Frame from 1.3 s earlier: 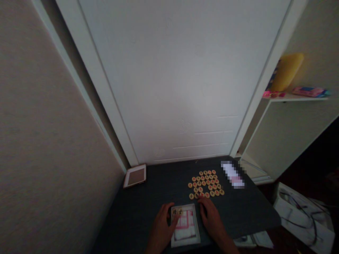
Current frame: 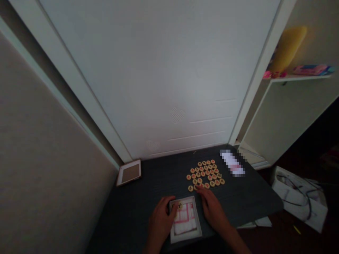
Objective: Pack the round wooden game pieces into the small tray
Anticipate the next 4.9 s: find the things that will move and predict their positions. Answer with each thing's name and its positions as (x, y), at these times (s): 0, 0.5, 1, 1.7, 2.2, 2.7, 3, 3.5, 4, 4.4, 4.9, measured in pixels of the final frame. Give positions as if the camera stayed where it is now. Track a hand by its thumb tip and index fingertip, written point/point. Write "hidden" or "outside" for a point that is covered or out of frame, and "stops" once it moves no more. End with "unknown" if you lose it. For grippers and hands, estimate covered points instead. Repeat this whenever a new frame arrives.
round wooden game piece: (196, 188) (196, 187) (197, 193) (198, 195) (192, 195) (178, 193) (184, 194) (188, 199) (192, 204) (191, 207) (194, 203)
left hand: (175, 202)/(175, 197) (175, 202)/(175, 197) (174, 202)/(174, 198) (192, 193)/(192, 190) (191, 195)/(193, 192) (179, 195)/(180, 190) (182, 194)/(184, 191) (191, 201)/(194, 195) (169, 206)/(171, 200) (174, 211)/(174, 198) (178, 208)/(179, 198)
right hand: (203, 198)/(196, 192) (200, 198)/(194, 194) (203, 200)/(198, 194) (201, 201)/(199, 192) (192, 200)/(190, 191) (192, 197)/(190, 196) (189, 197)/(189, 194) (190, 198)/(192, 197) (191, 205)/(188, 201) (188, 208)/(189, 207) (195, 202)/(192, 201)

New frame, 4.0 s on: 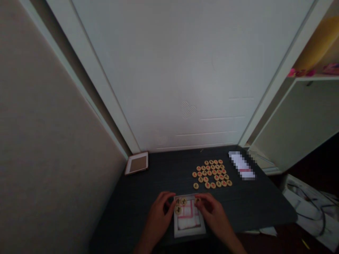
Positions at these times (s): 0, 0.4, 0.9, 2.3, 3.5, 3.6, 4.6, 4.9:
round wooden game piece: (198, 202) (196, 205) (200, 202) (192, 206) (188, 212) (184, 215) (180, 211) (179, 210)
left hand: (175, 201)/(177, 195) (179, 206)/(180, 193) (183, 204)/(185, 195) (193, 211)/(195, 206) (175, 206)/(176, 196) (174, 207)/(176, 197) (176, 215)/(177, 201) (179, 194)/(182, 188)
right hand: (198, 203)/(195, 198) (194, 206)/(195, 205) (201, 201)/(198, 199) (193, 210)/(191, 202) (187, 211)/(188, 208) (184, 214)/(184, 209) (201, 200)/(200, 204) (216, 198)/(215, 201)

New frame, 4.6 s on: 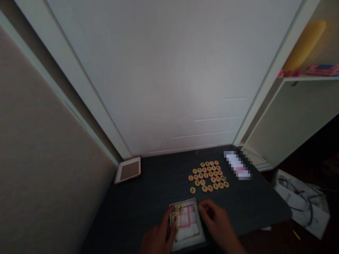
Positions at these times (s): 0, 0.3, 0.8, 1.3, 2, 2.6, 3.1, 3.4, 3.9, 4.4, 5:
round wooden game piece: (200, 171) (200, 171) (200, 171) (200, 171) (200, 171) (200, 169) (197, 162) (195, 159) (195, 195) (182, 231) (177, 239)
left hand: (173, 225)/(174, 208) (176, 202)/(178, 194) (198, 170)/(199, 168) (203, 162)/(202, 158) (203, 163)/(202, 160) (203, 162)/(202, 162) (200, 162)/(199, 162) (198, 160)/(197, 159) (198, 197)/(200, 193) (172, 226)/(171, 217) (172, 229)/(171, 215)
right hand: (199, 207)/(198, 211) (214, 203)/(213, 205) (215, 200)/(212, 204) (217, 199)/(215, 203) (216, 200)/(214, 203) (216, 199)/(214, 203) (216, 199)/(214, 204) (216, 199)/(215, 204) (199, 196)/(196, 193) (184, 229)/(183, 230) (181, 233)/(179, 236)

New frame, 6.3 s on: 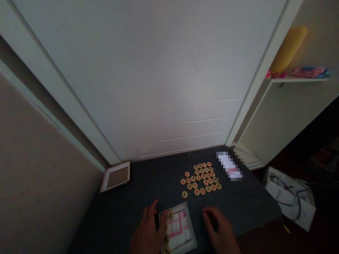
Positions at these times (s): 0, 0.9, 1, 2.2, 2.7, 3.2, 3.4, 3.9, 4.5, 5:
round wooden game piece: (200, 166) (199, 163) (199, 161) (180, 196) (188, 207) (195, 208) (197, 208) (197, 207) (191, 209) (189, 210)
left hand: (163, 211)/(159, 202) (201, 160)/(199, 160) (201, 161)/(199, 160) (180, 200)/(180, 195) (185, 208)/(187, 205) (172, 220)/(175, 208) (170, 220)/(175, 208) (164, 224)/(166, 206) (164, 235)/(163, 212) (163, 221)/(162, 206)
right hand: (205, 214)/(202, 214) (214, 203)/(212, 205) (214, 204)/(212, 205) (191, 216)/(191, 219) (190, 207)/(188, 203) (191, 212)/(191, 209) (194, 209)/(193, 209) (198, 212)/(196, 207) (187, 213)/(187, 212) (186, 214)/(187, 212)

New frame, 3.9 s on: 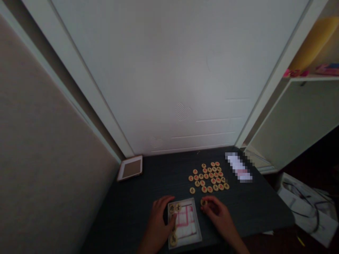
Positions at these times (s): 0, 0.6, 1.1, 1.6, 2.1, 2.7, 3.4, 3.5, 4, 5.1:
round wooden game piece: (203, 202) (198, 204) (196, 204) (194, 202) (188, 206) (184, 208) (185, 206) stops
left hand: (172, 213)/(174, 198) (173, 223)/(172, 203) (172, 211)/(171, 198) (175, 207)/(177, 199) (186, 212)/(190, 205) (185, 211)/(187, 209) (185, 209)/(189, 205) (185, 208)/(188, 205) (186, 208)/(189, 205) (179, 212)/(187, 198)
right hand: (205, 206)/(203, 202) (195, 206)/(195, 206) (193, 207)/(194, 205) (193, 204)/(193, 201) (188, 207)/(191, 203) (195, 209)/(195, 207) (198, 215)/(195, 209) (198, 217)/(195, 210) (197, 219)/(194, 213) (194, 208)/(190, 203)

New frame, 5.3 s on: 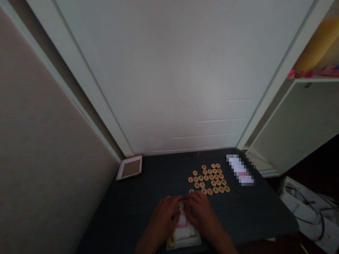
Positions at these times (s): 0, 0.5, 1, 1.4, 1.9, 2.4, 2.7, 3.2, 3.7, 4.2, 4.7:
left hand: (176, 213)/(184, 199) (176, 214)/(181, 199) (173, 220)/(176, 201) (170, 226)/(171, 203) (173, 224)/(173, 202) (173, 213)/(173, 199) (176, 197)/(175, 187) (200, 170)/(201, 169) (215, 163)/(215, 163) (202, 168)/(203, 168) (199, 186)/(198, 186)
right hand: (189, 209)/(183, 205) (189, 211)/(184, 207) (191, 210)/(186, 205) (198, 221)/(195, 212) (197, 219)/(195, 211) (195, 215)/(193, 211) (207, 210)/(204, 207) (222, 201)/(220, 201) (231, 198)/(226, 199) (236, 191)/(234, 189) (235, 194)/(233, 191)

